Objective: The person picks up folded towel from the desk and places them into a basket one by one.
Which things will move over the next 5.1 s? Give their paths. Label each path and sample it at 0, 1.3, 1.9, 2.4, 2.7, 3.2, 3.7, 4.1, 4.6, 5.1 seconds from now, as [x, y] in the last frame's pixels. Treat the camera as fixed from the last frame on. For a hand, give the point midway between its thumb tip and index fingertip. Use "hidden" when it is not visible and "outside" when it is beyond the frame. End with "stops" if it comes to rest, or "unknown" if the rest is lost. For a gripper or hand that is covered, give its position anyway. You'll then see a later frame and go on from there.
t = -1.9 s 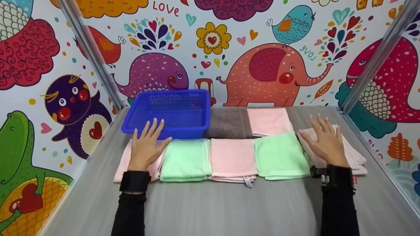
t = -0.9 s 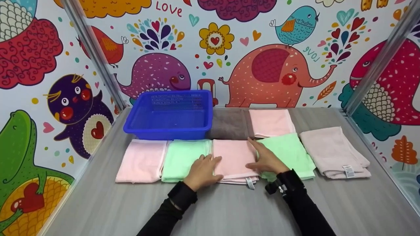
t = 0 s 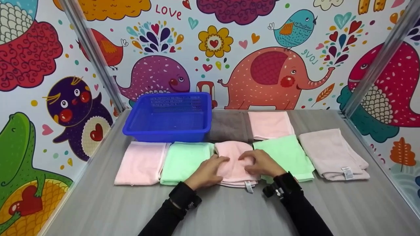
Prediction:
folded pink towel: [235, 163] [218, 116] [197, 108] [188, 111] [187, 118] stops
folded green towel: [186, 163] [186, 163] [186, 163] [186, 163] [186, 163] [186, 163] [186, 163] [189, 163] [194, 163] [211, 163]
left hand: [225, 171] [202, 127] [184, 119] [176, 123] [177, 128] [181, 122] [181, 141] [181, 164] [188, 165] [203, 166]
right hand: [243, 167] [227, 121] [209, 115] [197, 120] [196, 127] [196, 124] [205, 123] [207, 125] [209, 127] [220, 128]

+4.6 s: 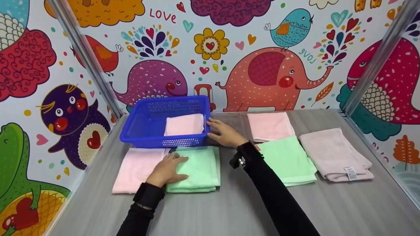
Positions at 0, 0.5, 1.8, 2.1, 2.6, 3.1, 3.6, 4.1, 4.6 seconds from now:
folded green towel: [194, 169] [211, 169] [228, 171] [230, 164] [229, 151] [211, 129] [195, 117] [186, 116] [187, 122]
left hand: [188, 171] [203, 171] [220, 171] [223, 167] [220, 161] [200, 139] [183, 124] [176, 126] [178, 132]
right hand: [207, 131] [219, 132] [237, 167] [240, 159] [238, 145] [223, 132] [207, 120] [195, 122] [197, 132]

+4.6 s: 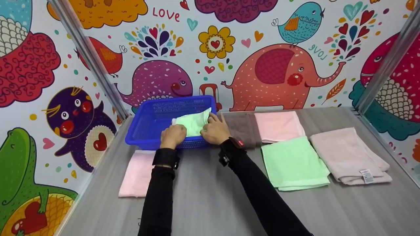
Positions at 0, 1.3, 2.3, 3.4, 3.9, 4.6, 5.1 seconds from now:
folded pink towel: [138, 173] [150, 174] [206, 177] [223, 175] [223, 173] [223, 158] [212, 137]
left hand: [183, 133] [142, 165] [200, 175] [212, 175] [213, 174] [209, 156] [199, 140]
right hand: [203, 133] [210, 125] [215, 131] [230, 168] [231, 166] [232, 162] [222, 141]

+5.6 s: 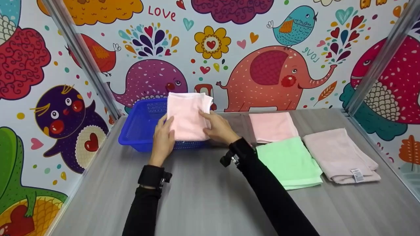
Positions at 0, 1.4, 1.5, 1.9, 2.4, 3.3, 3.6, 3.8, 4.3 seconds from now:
folded gray-brown towel: [237, 124] [237, 124] [237, 124] [237, 124] [227, 129] [228, 156] [230, 167] [232, 168] [234, 169]
left hand: [173, 126] [172, 134] [174, 133] [184, 136] [186, 141] [187, 141] [187, 140] [192, 138] [214, 162]
right hand: [201, 123] [196, 129] [196, 126] [215, 123] [224, 133] [224, 161] [224, 172] [225, 172] [246, 164]

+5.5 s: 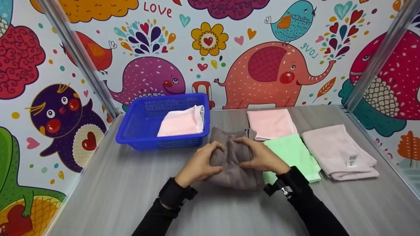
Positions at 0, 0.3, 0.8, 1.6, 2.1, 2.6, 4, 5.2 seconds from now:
folded gray-brown towel: [233, 158] [233, 158] [224, 144] [188, 112] [178, 110] [178, 113] [228, 114] [228, 114]
blue plastic basket: [165, 121] [165, 121] [165, 121] [165, 121] [165, 121] [165, 121] [165, 121] [205, 119]
folded green towel: [292, 157] [292, 157] [292, 157] [292, 157] [292, 157] [292, 157] [292, 157] [284, 161]
left hand: [224, 163] [223, 163] [211, 150] [172, 126] [161, 124] [164, 127] [135, 127] [163, 130]
right hand: [237, 157] [236, 156] [230, 142] [199, 115] [189, 116] [190, 120] [208, 125] [287, 162]

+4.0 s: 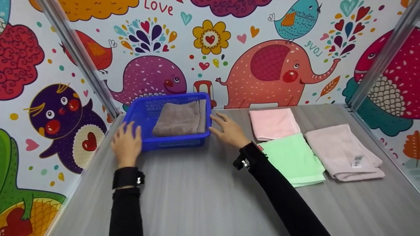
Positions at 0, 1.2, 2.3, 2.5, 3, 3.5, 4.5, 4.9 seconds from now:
blue plastic basket: [167, 121] [208, 119] [220, 119] stops
folded green towel: [293, 160] [289, 163] [242, 172] [234, 173] [231, 174] [233, 176] [227, 148] [205, 116]
left hand: [137, 127] [165, 130] [172, 146] [190, 166] [211, 170] [215, 166] [208, 140] [184, 117]
right hand: [210, 125] [291, 163] [243, 171] [235, 171] [239, 167] [236, 173] [233, 141] [214, 113]

